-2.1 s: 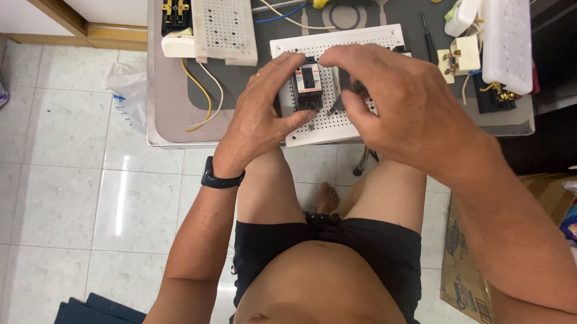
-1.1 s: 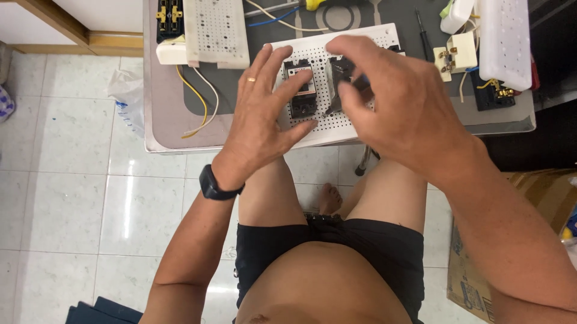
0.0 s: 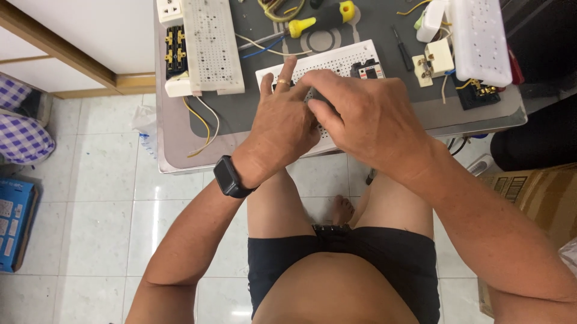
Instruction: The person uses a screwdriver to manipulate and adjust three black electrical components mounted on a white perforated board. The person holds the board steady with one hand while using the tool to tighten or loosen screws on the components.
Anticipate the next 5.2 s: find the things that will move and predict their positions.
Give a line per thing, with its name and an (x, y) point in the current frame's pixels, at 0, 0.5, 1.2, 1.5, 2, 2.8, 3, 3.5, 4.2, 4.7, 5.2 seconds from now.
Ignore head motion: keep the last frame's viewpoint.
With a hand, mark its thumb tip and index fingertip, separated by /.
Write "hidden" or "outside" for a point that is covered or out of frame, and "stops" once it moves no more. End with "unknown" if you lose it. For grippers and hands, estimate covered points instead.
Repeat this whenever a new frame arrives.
black precision screwdriver with blue cap: hidden hidden hidden hidden hidden hidden hidden hidden hidden (340, 101) (442, 71)
left hand: (308, 118)/(311, 120) (307, 119)/(304, 126) (308, 122)/(318, 104) (316, 124)/(322, 101) (318, 123)/(323, 103) (313, 116)/(317, 103) (315, 124)/(324, 96) (320, 119)/(327, 94) (323, 120)/(330, 86) (300, 126)/(307, 120) (302, 126)/(303, 134)
right hand: (323, 99)/(311, 84) (333, 100)/(309, 85) (322, 88)/(310, 86) (326, 100)/(295, 78) (324, 99)/(300, 79) (323, 96)/(304, 81) (324, 95)/(306, 79) (334, 99)/(305, 81) (322, 101)/(298, 87) (351, 99)/(313, 77) (465, 72)/(477, 52)

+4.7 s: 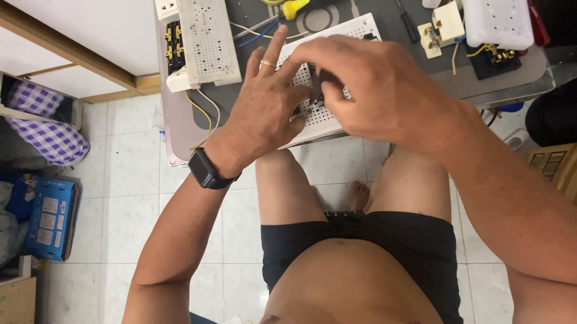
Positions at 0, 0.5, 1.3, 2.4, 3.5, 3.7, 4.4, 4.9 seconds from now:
black precision screwdriver with blue cap: (325, 83) (440, 39) (447, 49) stops
left hand: (296, 112)/(303, 106) (300, 112)/(303, 120) (299, 111)/(301, 116) (312, 111)/(302, 112) (310, 111)/(301, 113) (304, 111)/(300, 113) (304, 114)/(298, 118) (317, 105)/(305, 123)
right hand: (337, 80)/(294, 60) (465, 38)/(477, 14) (473, 48)/(481, 29) stops

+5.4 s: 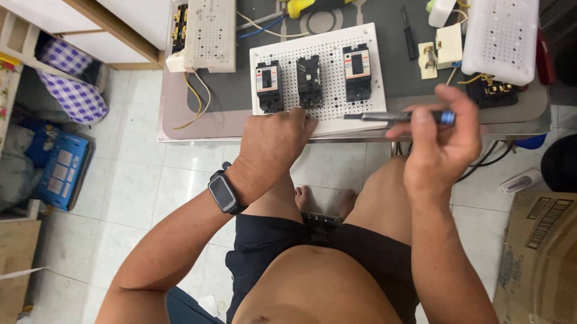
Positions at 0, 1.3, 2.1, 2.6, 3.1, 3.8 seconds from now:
black precision screwdriver with blue cap: (397, 117) (363, 119) (362, 118) (361, 115) (357, 115) (311, 79)
small metal screw: hidden (314, 118) (312, 118) (312, 120) (308, 119) (267, 94)
left hand: (312, 119)/(291, 131) (302, 117)/(294, 127) (299, 122)/(305, 118) (299, 123)/(305, 118) (297, 120)/(303, 116) (245, 108)/(229, 89)
right hand: (425, 108)/(435, 91) (383, 112)/(390, 96) (383, 114)/(392, 96) (372, 111)/(383, 82) (370, 106)/(378, 87) (316, 66)/(315, 41)

